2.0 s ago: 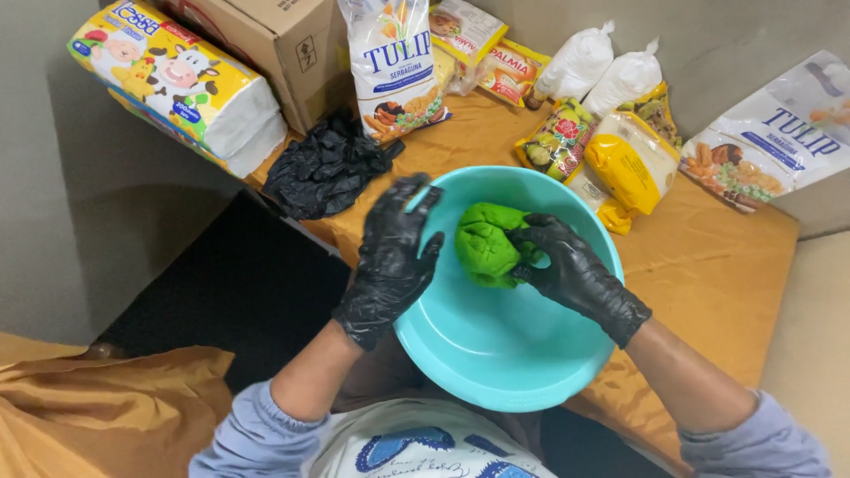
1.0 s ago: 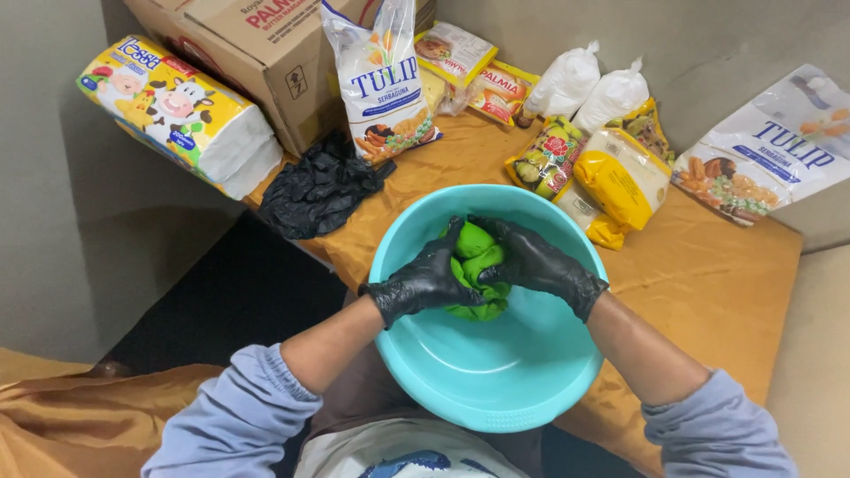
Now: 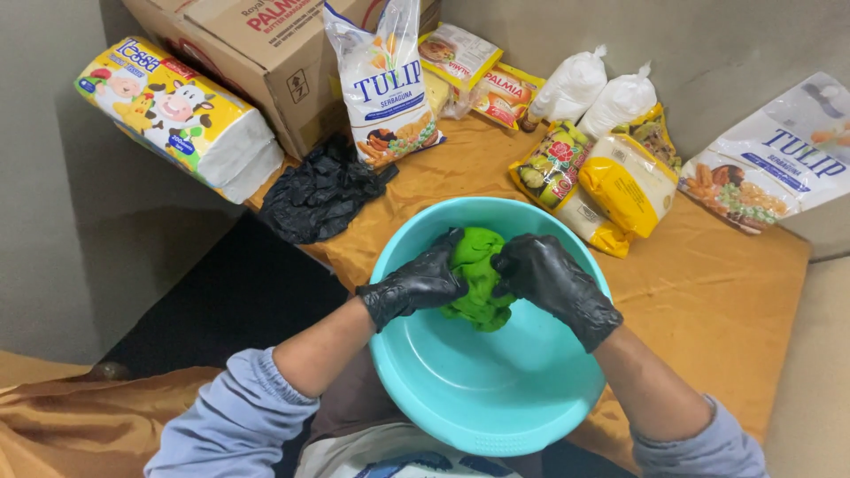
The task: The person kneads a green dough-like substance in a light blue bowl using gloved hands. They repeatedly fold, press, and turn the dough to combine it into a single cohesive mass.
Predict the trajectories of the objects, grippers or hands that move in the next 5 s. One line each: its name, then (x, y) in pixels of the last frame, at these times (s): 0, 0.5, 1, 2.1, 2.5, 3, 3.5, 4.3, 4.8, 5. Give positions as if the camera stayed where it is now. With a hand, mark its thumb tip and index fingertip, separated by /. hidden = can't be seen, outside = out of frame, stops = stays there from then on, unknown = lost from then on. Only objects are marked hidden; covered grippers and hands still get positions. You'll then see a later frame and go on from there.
green dough ball: (478, 278) (480, 267) (479, 260) (483, 268) (499, 233) (486, 261) (482, 263) (507, 231) (497, 251) (495, 249)
left hand: (470, 285)/(460, 228) (498, 272)/(463, 216) (468, 287)/(464, 234) (487, 258)/(456, 223) (478, 262)/(490, 210) (473, 269)/(479, 246) (467, 275)/(472, 247) (495, 236)/(481, 218) (485, 263)/(480, 222) (478, 263)/(478, 216)
right hand: (495, 282)/(495, 263) (490, 286)/(506, 212) (495, 302)/(504, 239) (478, 253)/(486, 221) (509, 264)/(537, 209) (506, 278)/(518, 241) (485, 255)/(487, 241) (522, 259)/(551, 213) (514, 265)/(511, 233) (522, 269)/(529, 220)

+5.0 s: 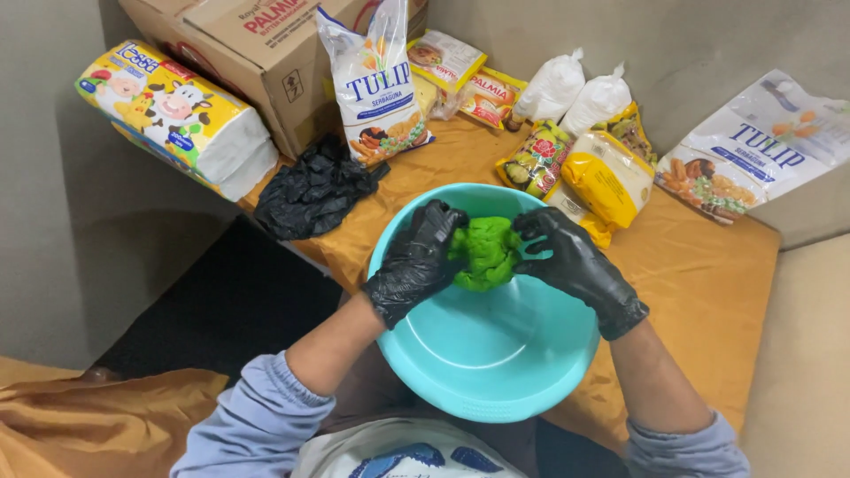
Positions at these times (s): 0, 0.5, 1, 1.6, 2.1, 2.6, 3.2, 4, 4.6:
left hand: (468, 266)/(467, 221) (478, 273)/(480, 238) (471, 241)/(451, 217) (472, 268)/(473, 234) (466, 234)/(460, 222) (472, 239)/(452, 220) (476, 268)/(468, 238) (485, 227)/(460, 212) (463, 274)/(454, 250)
right hand: (511, 271)/(516, 224) (485, 279)/(489, 242) (481, 238)/(499, 216) (503, 281)/(518, 257) (490, 289)/(486, 258) (477, 253)/(493, 215) (504, 282)/(505, 254) (480, 258)/(509, 215) (506, 279)/(506, 264)

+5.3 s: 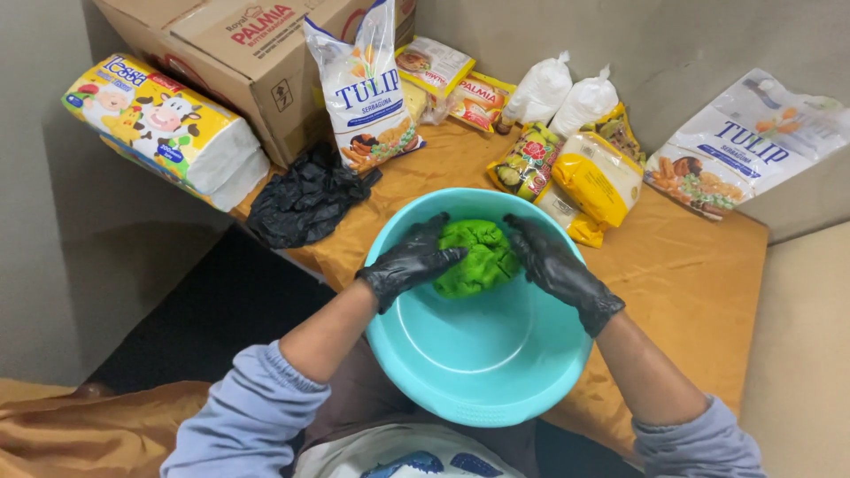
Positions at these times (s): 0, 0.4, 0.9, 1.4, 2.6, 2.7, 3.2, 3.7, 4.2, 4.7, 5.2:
green dough ball: (475, 258) (482, 231) (464, 250) (469, 257) (462, 264) (464, 264) (458, 261) (460, 261) (482, 232) (475, 276) (471, 274)
left hand: (469, 253)/(446, 214) (482, 267)/(469, 211) (466, 275)/(444, 244) (469, 277)/(446, 259) (454, 281)/(436, 257) (457, 279)/(439, 258) (457, 280)/(442, 261) (459, 265)/(445, 250) (473, 245)/(450, 205) (497, 283)/(474, 268) (449, 279)/(455, 234)
right hand: (507, 236)/(501, 221) (489, 263)/(516, 214) (485, 283)/(475, 245) (487, 277)/(489, 225) (504, 285)/(501, 244) (507, 283)/(503, 248) (470, 284)/(477, 213) (486, 267)/(474, 213) (502, 238)/(521, 201) (487, 298)/(503, 259) (483, 304)/(487, 241)

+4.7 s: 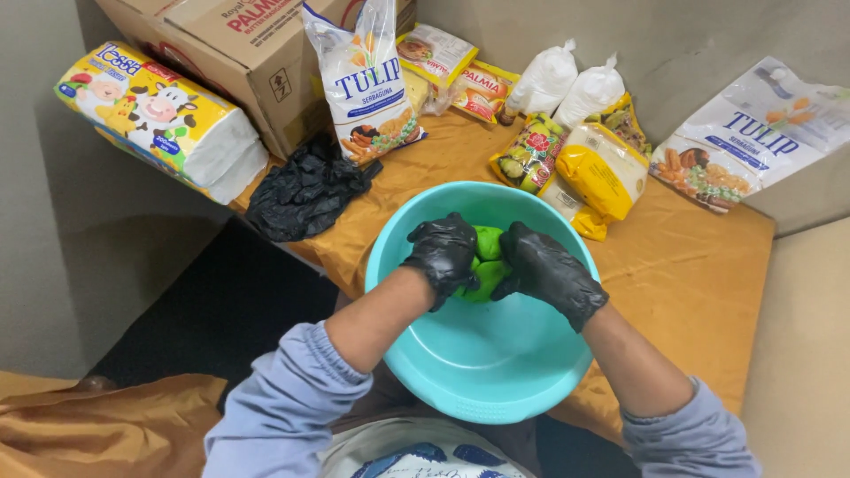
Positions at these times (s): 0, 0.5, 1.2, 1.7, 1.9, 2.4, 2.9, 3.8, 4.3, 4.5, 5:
green dough ball: (482, 262) (479, 259) (477, 263) (493, 236) (486, 252) (475, 270) (476, 259) (476, 274) (467, 262) stops
left hand: (504, 268)/(481, 253) (456, 265)/(462, 219) (467, 245)/(470, 226) (486, 231)/(474, 212) (477, 256)/(469, 229) (505, 239)/(491, 219) (483, 234)/(456, 224) (491, 276)/(489, 245) (466, 246)/(459, 228) (466, 251)/(463, 232) (467, 256)/(438, 230)
right hand: (494, 284)/(511, 244) (490, 290)/(494, 227) (495, 268)/(485, 247) (498, 270)/(533, 212) (494, 286)/(509, 234) (489, 275)/(475, 255) (481, 234)/(482, 218) (483, 286)/(489, 260) (469, 264)/(480, 226) (467, 264)/(473, 245) (483, 236)/(481, 223)

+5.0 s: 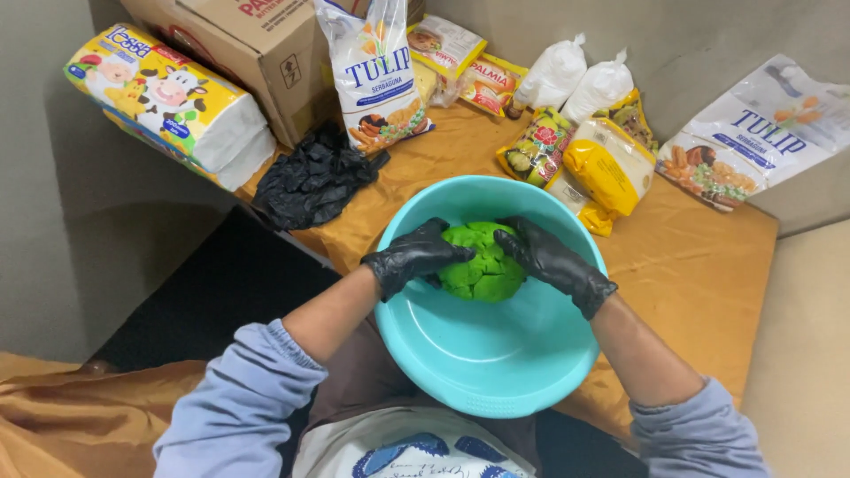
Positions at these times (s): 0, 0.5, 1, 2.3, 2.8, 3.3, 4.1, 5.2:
green dough ball: (481, 262) (488, 261) (486, 270) (499, 249) (493, 292) (478, 280) (444, 319) (508, 301)
light blue plastic bowl: (491, 296) (491, 296) (491, 296) (491, 296) (491, 296) (491, 296) (492, 303) (498, 326)
left hand: (480, 253)/(448, 227) (474, 285)/(472, 264) (476, 286)/(471, 267) (490, 249)/(480, 219) (488, 291)/(485, 260) (436, 255)/(400, 206) (429, 267)/(416, 240) (428, 312)/(412, 256)
right hand: (495, 233)/(493, 220) (498, 276)/(517, 248) (497, 299)/(497, 262) (510, 256)/(530, 227) (501, 332)/(520, 293) (478, 323)/(468, 228) (435, 353)/(428, 295) (533, 359)/(479, 277)

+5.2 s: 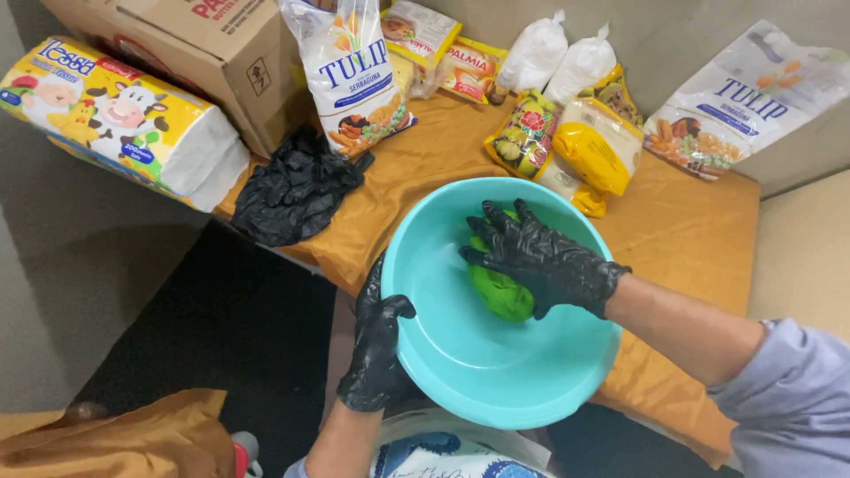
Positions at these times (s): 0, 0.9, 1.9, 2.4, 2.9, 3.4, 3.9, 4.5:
green dough ball: (502, 276) (472, 340) (444, 282) (524, 241) (517, 256) (463, 296) (504, 253) (510, 245)
light blue plastic bowl: (501, 303) (513, 317) (502, 313) (506, 291) (512, 295) (508, 273) (514, 280) (511, 290)
left hand: (423, 296)/(400, 241) (426, 294)/(411, 261) (409, 289)/(392, 241) (412, 293)/(395, 231) (423, 288)/(405, 235) (423, 253)/(408, 218) (430, 289)/(415, 222) (418, 296)/(402, 234)
right hand: (532, 330)/(471, 255) (449, 340)/(469, 309) (433, 345)/(401, 302) (545, 264)/(564, 178) (504, 286)/(497, 211) (455, 308)/(436, 252) (502, 298)/(498, 220) (514, 279)/(512, 202)

